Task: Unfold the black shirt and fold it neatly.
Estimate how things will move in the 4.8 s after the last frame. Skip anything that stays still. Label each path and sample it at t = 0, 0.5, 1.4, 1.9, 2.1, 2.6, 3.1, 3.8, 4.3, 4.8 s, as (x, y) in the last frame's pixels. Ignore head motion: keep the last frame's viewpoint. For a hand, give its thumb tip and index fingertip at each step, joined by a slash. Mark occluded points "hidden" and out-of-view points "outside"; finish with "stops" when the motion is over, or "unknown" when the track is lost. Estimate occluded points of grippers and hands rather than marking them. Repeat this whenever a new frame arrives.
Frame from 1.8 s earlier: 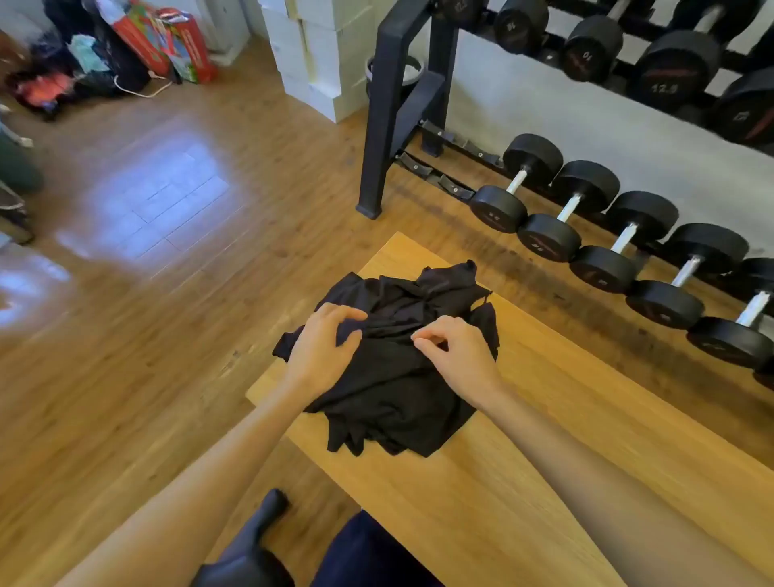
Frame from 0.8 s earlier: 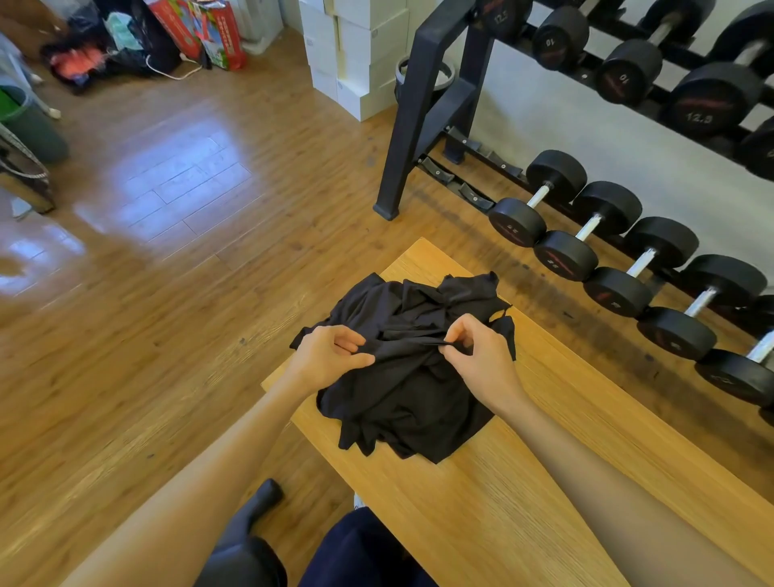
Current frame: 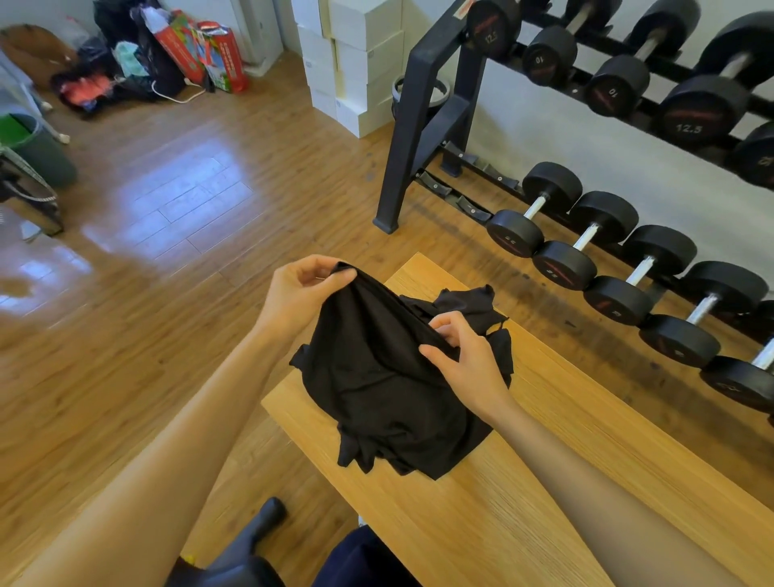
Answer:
black sleeveless shirt: (387, 375) (385, 372) (415, 393) (420, 395) (422, 395) (415, 384) (420, 379) (497, 385) (641, 413) (765, 452)
left hand: (351, 269)/(352, 267) (318, 262)/(316, 264) (448, 330)/(461, 307) (442, 330)/(452, 316) (433, 324)/(443, 321) (374, 298)/(380, 297) (365, 298)/(370, 298) (480, 291)/(485, 286) (560, 295)/(570, 278) (659, 294)/(661, 290)
right hand: (420, 346)/(425, 328) (421, 339)/(418, 331) (446, 322)/(438, 315) (447, 330)/(437, 319) (446, 336)/(446, 323) (471, 351)/(478, 351) (489, 341)/(489, 334) (666, 336)/(668, 321) outside outside

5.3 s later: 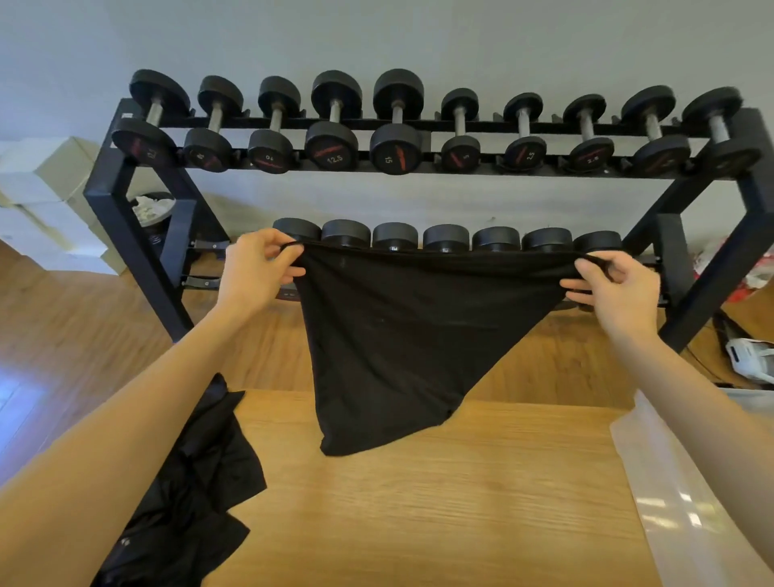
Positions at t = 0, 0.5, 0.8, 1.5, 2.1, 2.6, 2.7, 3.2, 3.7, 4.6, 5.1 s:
black sleeveless shirt: (409, 327) (442, 284) (440, 304) (432, 442) (413, 563) outside outside outside (438, 525) (434, 510) (447, 508)
left hand: (296, 245)/(295, 242) (290, 209)/(294, 201) (286, 253)/(290, 243) (244, 426)/(253, 418) outside outside outside outside/(248, 579) (302, 464)/(305, 456) (320, 463)/(313, 454) (354, 494)/(359, 482)
right hand: (584, 262)/(584, 250) (603, 232)/(605, 222) (603, 272)/(603, 258) (615, 433)/(609, 418) outside outside outside outside (576, 481)/(570, 475) (521, 449)/(523, 450) (342, 469)/(351, 470)

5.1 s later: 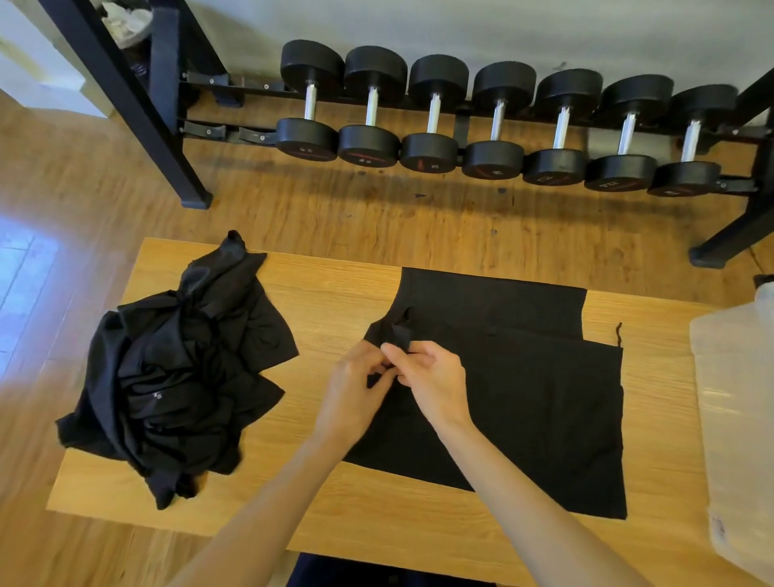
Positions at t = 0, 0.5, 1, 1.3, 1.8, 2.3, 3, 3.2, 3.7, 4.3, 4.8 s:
black sleeveless shirt: (498, 393) (493, 390) (491, 389) (474, 387) (469, 389) (477, 395) (476, 447) (474, 455) (476, 459) (479, 456) (501, 475)
left hand: (395, 370)/(401, 360) (374, 351)/(362, 309) (353, 344)/(355, 339) (325, 330)/(334, 324) (333, 412)/(317, 406) (335, 434)/(317, 418) (323, 526)/(304, 502) (319, 543)/(303, 518) (358, 427)/(341, 400) (350, 399)/(348, 397) (343, 415)/(337, 426)
right hand: (385, 346)/(395, 347) (417, 347)/(415, 355) (413, 344)/(414, 352) (383, 333)/(376, 335) (520, 402)/(522, 389) (581, 479)/(593, 486) (598, 569)/(615, 575) (601, 579)/(618, 586) (616, 465)/(627, 456) (612, 428)/(621, 430) (694, 443)/(700, 438)

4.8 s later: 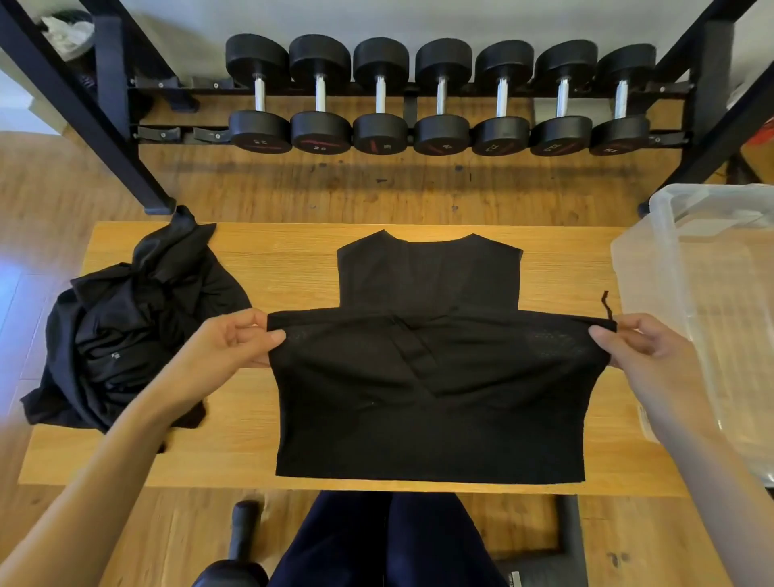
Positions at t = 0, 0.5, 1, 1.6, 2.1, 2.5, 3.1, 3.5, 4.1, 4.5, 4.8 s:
black sleeveless shirt: (433, 375) (434, 332) (431, 333) (428, 324) (428, 326) (428, 326) (428, 326) (428, 326) (428, 324) (430, 323) (431, 303)
left hand: (282, 336)/(279, 347) (302, 243)/(306, 250) (309, 238)/(312, 240) (304, 230)/(308, 230) (391, 322)/(395, 288) (361, 355)/(352, 315) (347, 396)/(336, 356) (313, 436)/(307, 408) (294, 426)/(294, 416) (290, 410)/(295, 402) (285, 344)/(288, 342)
right hand: (594, 323)/(598, 318) (575, 238)/(576, 237) (548, 234)/(552, 237) (544, 225)/(553, 224) (449, 307)/(456, 275) (514, 322)/(541, 302) (485, 390)/(509, 358) (532, 419)/(544, 394) (573, 437)/(564, 415) (569, 414)/(562, 405) (579, 339)/(572, 340)

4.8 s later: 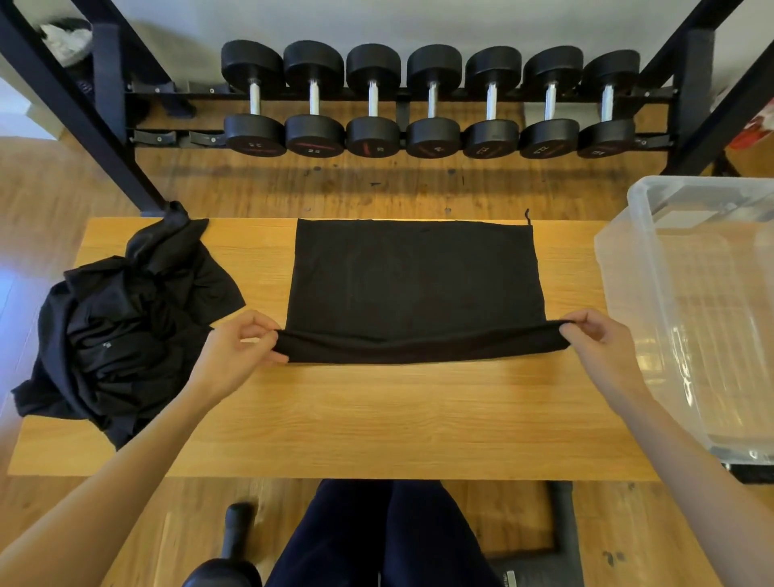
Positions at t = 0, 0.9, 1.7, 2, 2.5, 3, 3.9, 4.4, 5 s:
black sleeveless shirt: (418, 294) (413, 269) (412, 259) (412, 257) (419, 267) (428, 276) (420, 244) (404, 202) (378, 204)
left hand: (274, 333)/(278, 331) (346, 271)/(340, 267) (417, 297)/(413, 285) (417, 300)/(423, 283) (387, 239)/(390, 235) (411, 255)/(409, 244) (350, 182)/(350, 179) (284, 90)/(301, 91) (232, 67)/(222, 64)
right hand: (561, 325)/(554, 326) (495, 271)/(494, 265) (424, 293)/(424, 280) (419, 291)/(418, 282) (430, 298)/(433, 290) (441, 312)/(441, 304) (484, 272)/(484, 262) (529, 147)/(525, 126) (552, 100)/(545, 69)

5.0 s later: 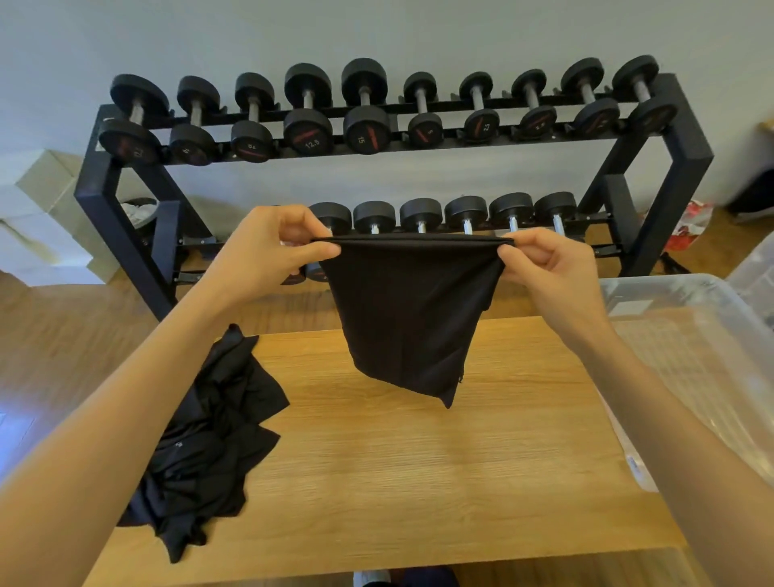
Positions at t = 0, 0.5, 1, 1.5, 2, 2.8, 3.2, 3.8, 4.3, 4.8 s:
black sleeveless shirt: (412, 310) (436, 389) (435, 462) (430, 433) (427, 411) (427, 403) stops
left hand: (336, 247)/(331, 246) (336, 366)/(339, 359) (374, 381)/(370, 380) (376, 345)/(377, 345) (368, 329)/(368, 322) (399, 385)/(392, 358) (402, 426)/(387, 393) (408, 461)/(395, 424) (390, 497)/(392, 479) (391, 451)/(390, 452)
right hand: (502, 251)/(495, 238) (550, 364)/(539, 360) (498, 383)/(496, 385) (469, 343)/(467, 348) (457, 323)/(462, 322) (421, 374)/(428, 346) (452, 406)/(466, 380) (461, 452)/(466, 419) (481, 491)/(476, 473) (468, 495)/(470, 462)

